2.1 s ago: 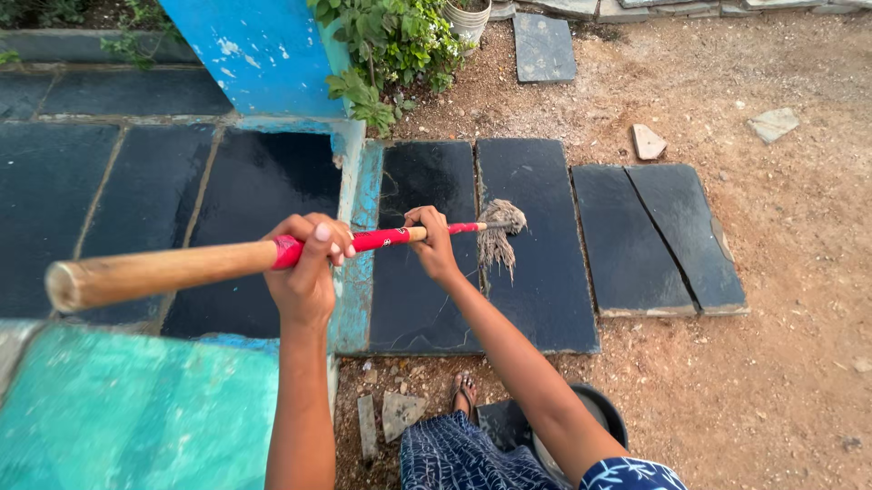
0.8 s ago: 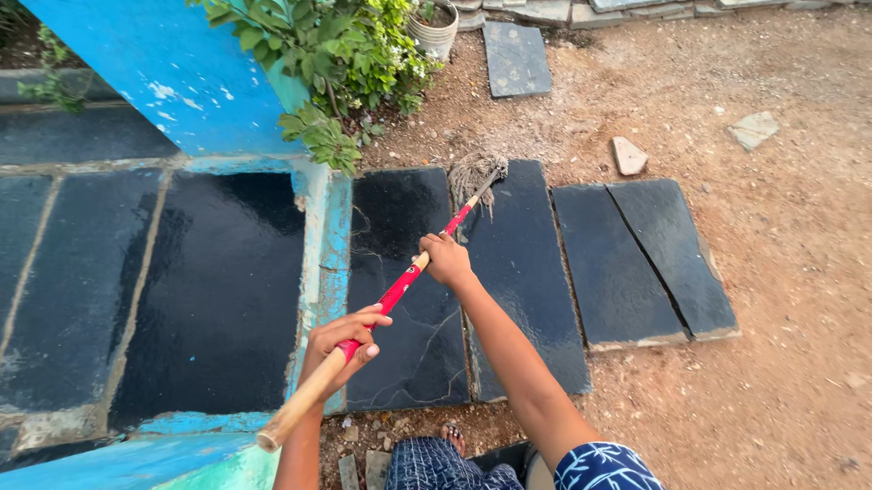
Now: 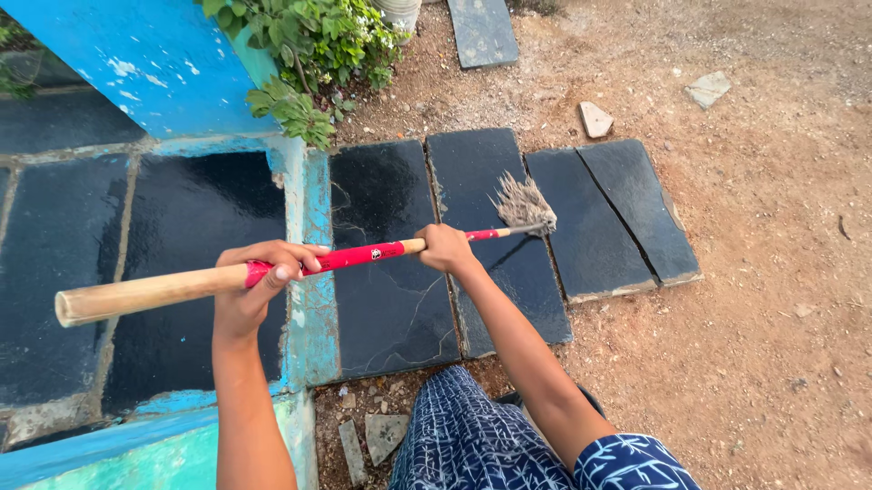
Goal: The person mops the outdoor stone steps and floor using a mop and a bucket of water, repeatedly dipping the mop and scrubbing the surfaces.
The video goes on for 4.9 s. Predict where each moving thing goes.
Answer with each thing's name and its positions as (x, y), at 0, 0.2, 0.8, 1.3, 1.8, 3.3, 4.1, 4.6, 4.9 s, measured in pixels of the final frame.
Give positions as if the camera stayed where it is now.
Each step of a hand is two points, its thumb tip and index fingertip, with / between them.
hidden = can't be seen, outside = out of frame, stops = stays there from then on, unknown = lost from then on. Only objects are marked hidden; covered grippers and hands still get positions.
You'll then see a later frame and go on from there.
string mop with red and wooden handle: (411, 245) (395, 246) (333, 267) (424, 224) (418, 251) (415, 400) (329, 469) outside outside
left hand: (293, 271)/(301, 278) (253, 286)/(258, 292) (198, 351)/(227, 359) (377, 267)/(383, 287) (348, 300)/(353, 318) outside outside outside outside
right hand: (421, 255)/(419, 250) (409, 250)/(404, 245) (336, 272)/(342, 269) (428, 227)/(427, 220) (403, 251)/(421, 250) (402, 355)/(418, 359) (357, 434)/(355, 423) (459, 414)/(468, 413) (386, 480)/(402, 472)

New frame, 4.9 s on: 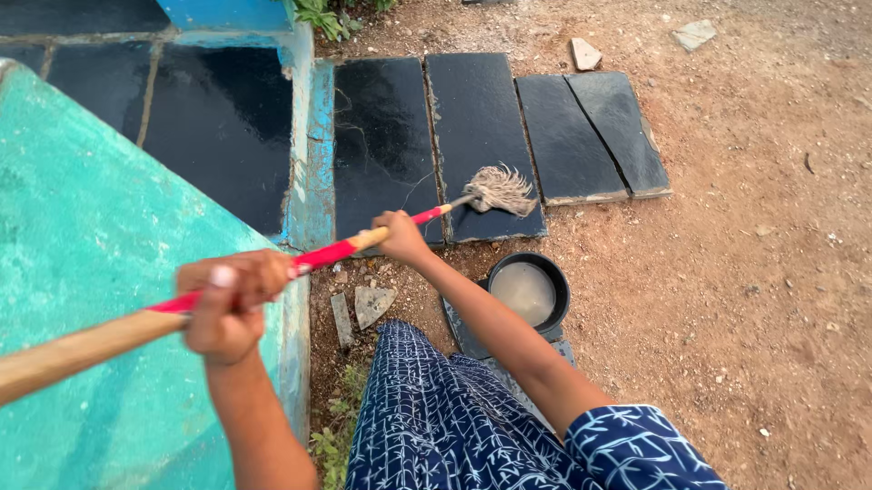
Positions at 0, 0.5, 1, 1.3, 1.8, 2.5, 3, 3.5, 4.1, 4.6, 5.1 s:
string mop with red and wooden handle: (368, 238) (293, 290) (338, 265) (396, 245) (395, 242) (423, 121) outside (608, 4) (706, 72) (731, 115) (724, 82)
left hand: (222, 276)/(235, 315) outside/(33, 407) (52, 296)/(143, 312) (196, 245)/(258, 271) (189, 279)/(253, 282) (371, 66)/(368, 75) outside outside outside outside outside/(862, 65)
right hand: (363, 240)/(377, 240) (314, 290)/(323, 284) (366, 271)/(365, 264) (415, 254)/(418, 246) (423, 244)/(430, 242) (426, 175)/(442, 127) (517, 91)/(519, 72) (562, 54)/(562, 45) (606, 110)/(608, 105) (623, 143)/(633, 122) (624, 115)/(624, 107)

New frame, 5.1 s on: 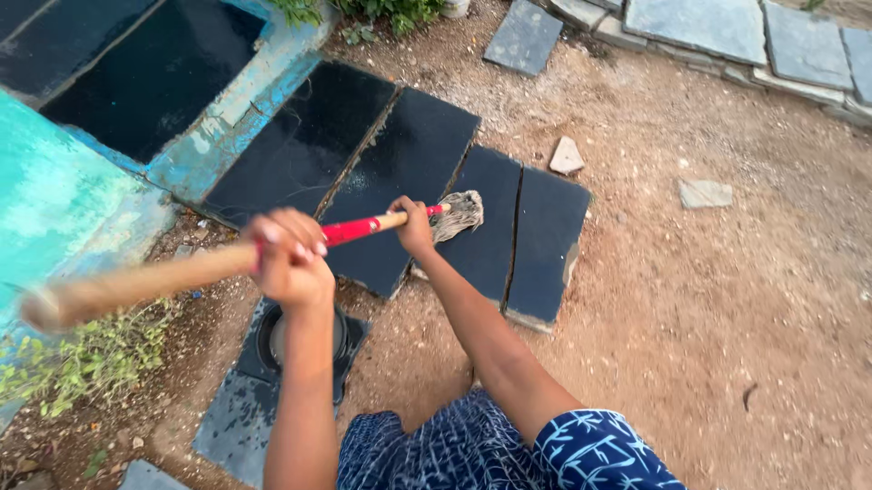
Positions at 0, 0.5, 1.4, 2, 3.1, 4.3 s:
string mop with red and wooden handle: (391, 220) (446, 172) (530, 189) (449, 205) (472, 255) (400, 380)
left hand: (268, 226)/(283, 246) (402, 185)/(397, 215) (489, 175)/(477, 199) (281, 246)/(319, 248) (378, 248)/(383, 281) outside
right hand: (391, 215)/(392, 206) (433, 183)/(438, 183) (510, 201)/(518, 206) (456, 210)/(458, 207) (471, 255)/(478, 254) (405, 358)/(403, 352)

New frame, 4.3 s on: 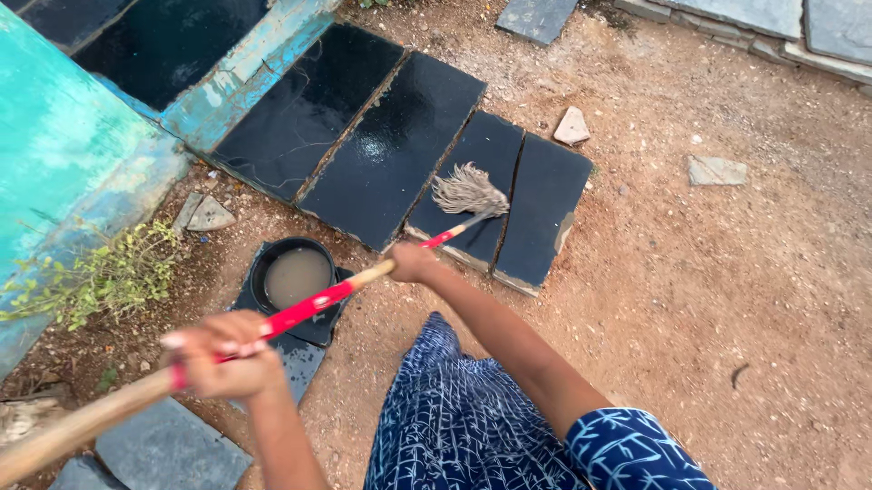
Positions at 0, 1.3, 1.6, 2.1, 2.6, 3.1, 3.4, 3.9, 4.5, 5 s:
string mop with red and wooden handle: (372, 274) (273, 300) (233, 321) (293, 302) (387, 283) (440, 287) (397, 300) (308, 320) (257, 281) (302, 247)
left hand: (167, 347)/(225, 354) (90, 428)/(101, 425) outside outside/(35, 383) (150, 310)/(217, 315) (333, 337)/(342, 352) (240, 326)/(242, 352) (39, 440)/(70, 454) (52, 384)/(96, 389) (334, 214)/(330, 216)
right hand: (387, 274)/(387, 270) (291, 287)/(299, 280) (271, 309)/(267, 297) (328, 294)/(333, 288) (408, 273)/(406, 267) (458, 274)/(462, 270) (422, 285)/(424, 285) (348, 284)/(351, 290) (296, 262)/(297, 253) (334, 234)/(330, 214)

